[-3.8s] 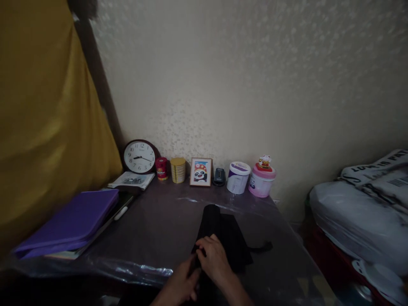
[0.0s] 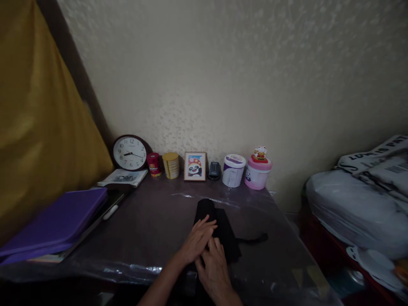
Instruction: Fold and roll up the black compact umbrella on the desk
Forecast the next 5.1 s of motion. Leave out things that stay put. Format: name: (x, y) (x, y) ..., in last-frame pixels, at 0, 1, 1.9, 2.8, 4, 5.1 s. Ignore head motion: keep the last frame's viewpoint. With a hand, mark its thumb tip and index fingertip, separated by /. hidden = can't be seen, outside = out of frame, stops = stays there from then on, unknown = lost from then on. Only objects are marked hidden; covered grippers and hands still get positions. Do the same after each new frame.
black compact umbrella: (209, 235) (209, 235) (207, 236) (205, 236) (202, 235) (197, 234)
left hand: (210, 229)/(217, 226) (206, 241)/(208, 230) (201, 271)/(196, 239) (197, 266)/(189, 237) (199, 267)/(187, 243) (197, 268)/(186, 242)
right hand: (202, 256)/(195, 249) (203, 256)/(195, 250) (220, 243)/(211, 231) (231, 238)/(230, 229) (194, 244)/(190, 236) (194, 229)/(187, 226)

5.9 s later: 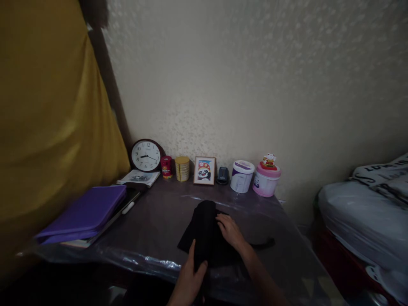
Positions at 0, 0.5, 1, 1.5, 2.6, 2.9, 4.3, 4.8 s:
black compact umbrella: (207, 235) (207, 236) (208, 236) (206, 235) (205, 235) (206, 233) (210, 233) (216, 236)
left hand: (203, 259)/(193, 239) (205, 261)/(194, 239) (205, 263)/(194, 239) (205, 264)/(195, 239) (205, 270)/(192, 239) (204, 266)/(195, 240) (209, 243)/(196, 230) (204, 245)/(203, 245)
right hand: (222, 222)/(217, 218) (229, 224)/(226, 217) (231, 235)/(230, 230) (217, 231)/(217, 220) (197, 251)/(193, 256) (201, 250)/(195, 255) outside unknown

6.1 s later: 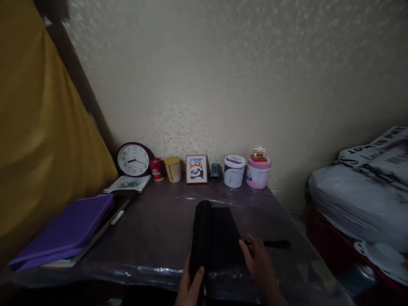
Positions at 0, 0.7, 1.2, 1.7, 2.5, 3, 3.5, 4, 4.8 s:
right hand: (242, 244)/(244, 238) (235, 248)/(236, 240) (210, 237)/(209, 226) (195, 243)/(191, 234) (195, 251)/(188, 249) (197, 227)/(191, 228) (217, 203)/(214, 200) (230, 229)/(228, 225) (202, 241)/(199, 230)

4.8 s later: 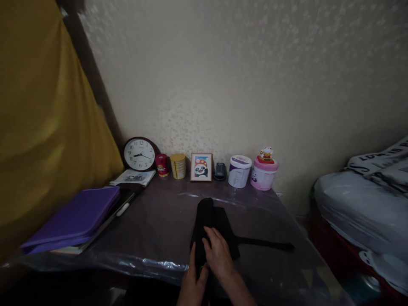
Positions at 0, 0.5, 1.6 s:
right hand: (206, 239)/(203, 227) (199, 244)/(193, 240) (200, 217)/(194, 215)

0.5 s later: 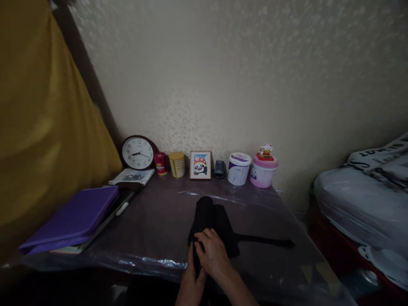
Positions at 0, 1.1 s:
right hand: (199, 243)/(193, 238) (199, 216)/(194, 213)

